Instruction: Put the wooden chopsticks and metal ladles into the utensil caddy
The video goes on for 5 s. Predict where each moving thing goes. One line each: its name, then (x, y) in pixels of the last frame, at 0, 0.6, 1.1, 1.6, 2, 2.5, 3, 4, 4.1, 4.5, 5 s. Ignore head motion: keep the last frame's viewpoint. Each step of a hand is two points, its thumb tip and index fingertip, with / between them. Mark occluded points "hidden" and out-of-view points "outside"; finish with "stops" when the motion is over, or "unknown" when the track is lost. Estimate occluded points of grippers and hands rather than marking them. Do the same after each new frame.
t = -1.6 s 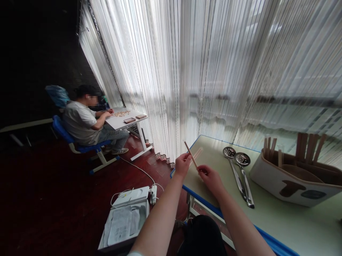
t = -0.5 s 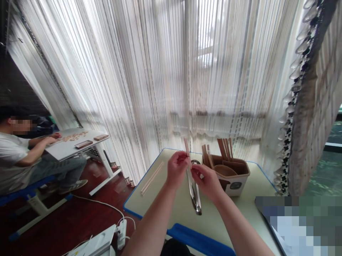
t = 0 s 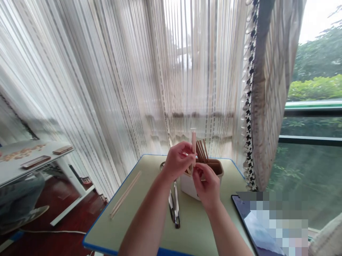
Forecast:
wrapped pale wooden chopsticks: (194, 152) (188, 161) (189, 160) (185, 163) (187, 164) (186, 165) stops
left hand: (194, 155)/(195, 153) (186, 147)/(184, 144) (185, 148)/(185, 143) (182, 153)/(183, 152) (183, 154)/(184, 151) (183, 155)/(183, 154) (183, 156)/(185, 156) (160, 161)/(160, 154) (151, 167)/(152, 161) (109, 189)/(112, 185) (110, 194)/(112, 190)
right hand: (196, 171)/(194, 167) (194, 169)/(192, 167) (193, 170)/(191, 169) (190, 170)/(189, 168) (189, 170)/(189, 168) (188, 170)/(188, 167) (188, 170)/(189, 167) (183, 175)/(188, 162) (178, 180)/(182, 167) (133, 201)/(132, 195) (127, 199)/(127, 197)

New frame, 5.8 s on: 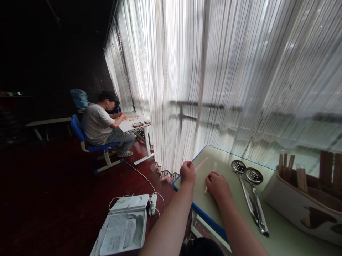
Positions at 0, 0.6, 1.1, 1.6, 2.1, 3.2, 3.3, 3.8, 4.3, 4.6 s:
wrapped pale wooden chopsticks: (211, 178) (220, 177) (206, 171) (206, 165) (224, 170) (330, 173) (326, 173) (316, 170) (314, 173) (311, 175)
left hand: (191, 164)/(193, 162) (192, 165)/(193, 163) (205, 165)/(205, 165) (207, 164)/(206, 163) (226, 160)/(224, 157) outside outside/(340, 152) outside/(330, 156) (339, 155)/(325, 148) (341, 159)/(331, 154)
right hand: (209, 177)/(208, 177) (220, 180)/(220, 177) (209, 173)/(206, 170) (210, 170)/(207, 171) (230, 180)/(226, 178) (340, 184)/(328, 176) (336, 185)/(323, 177) (327, 183)/(318, 178) (326, 186)/(317, 183) (326, 183)/(314, 179)

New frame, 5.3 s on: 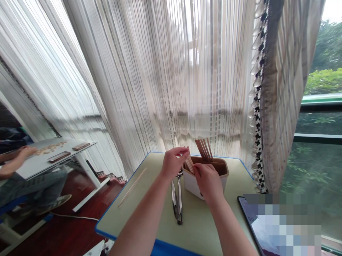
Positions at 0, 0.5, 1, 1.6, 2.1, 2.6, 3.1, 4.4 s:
wrapped pale wooden chopsticks: (133, 187) (133, 187) (133, 187) (133, 187) (128, 188) (131, 183) (139, 183) (135, 192)
left hand: (189, 152)/(189, 149) (188, 157)/(187, 151) (129, 168)/(130, 166) (122, 188)/(124, 183) (126, 192)/(127, 192) (123, 191)/(125, 192) (130, 190)/(132, 190) (119, 201)/(122, 195)
right hand: (196, 168)/(194, 167) (195, 170)/(193, 165) (146, 177)/(145, 172) (138, 187)/(136, 184) (138, 187)/(136, 185) (141, 185)/(140, 182) (145, 179)/(143, 179) (149, 190)/(150, 185)

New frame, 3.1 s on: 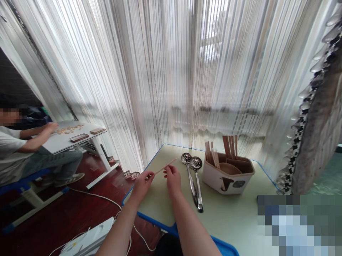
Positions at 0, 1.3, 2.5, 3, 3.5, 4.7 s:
wrapped pale wooden chopsticks: (161, 170) (165, 175) (236, 169) (232, 177) (224, 181) (232, 174)
left hand: (153, 175)/(155, 175) (147, 183)/(148, 178) (239, 181)/(238, 179) (239, 183)/(238, 180) (231, 183)/(232, 180) (240, 184)/(237, 183)
right hand: (168, 167)/(165, 166) (184, 175)/(182, 171) (244, 167)/(240, 162) (252, 173)/(239, 164) (236, 174)/(229, 166) (243, 171)/(235, 163)

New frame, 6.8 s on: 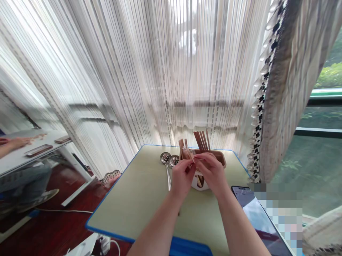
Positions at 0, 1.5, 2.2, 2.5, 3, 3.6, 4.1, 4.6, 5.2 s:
perforated metal ladle: (174, 169) (174, 169) (174, 169) (174, 169) (163, 196) (160, 203) (159, 206) (159, 197) (160, 194)
left hand: (195, 164)/(197, 162) (186, 162)/(188, 158) (152, 163)/(154, 159) (160, 172)/(162, 169) (162, 175)/(164, 172) (167, 179)/(169, 171) (168, 179)/(171, 175) stops
right hand: (196, 159)/(194, 156) (193, 158)/(192, 152) (171, 182)/(167, 177) (170, 186)/(168, 182) (173, 189)/(176, 182) (172, 190)/(170, 187) (170, 190)/(169, 188) (181, 179)/(174, 180) (178, 183)/(177, 182)

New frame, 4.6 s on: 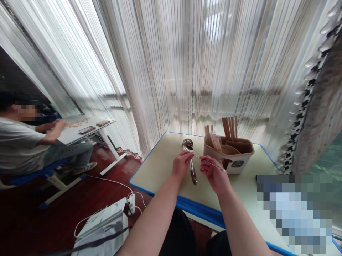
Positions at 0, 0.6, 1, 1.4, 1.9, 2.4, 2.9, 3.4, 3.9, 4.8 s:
perforated metal ladle: (199, 158) (201, 156) (203, 155) (204, 162) (216, 174) (218, 177) (229, 168) (252, 136) (259, 127) (253, 136)
left hand: (192, 156)/(195, 154) (194, 157)/(197, 154) (195, 159)/(197, 155) (193, 153)/(197, 149) (200, 151)/(203, 153) (206, 155)/(205, 149) (228, 151)/(219, 144) (255, 122)/(239, 116) (281, 107)/(259, 103) (268, 124)/(256, 116)
right hand: (208, 157)/(201, 158) (206, 160)/(204, 159) (208, 158)/(206, 159) (212, 176)/(207, 167) (221, 189)/(222, 181) (226, 199)/(224, 190) (227, 186)/(224, 179) (260, 153)/(253, 148) (257, 139)/(252, 135) (247, 143)/(244, 142)

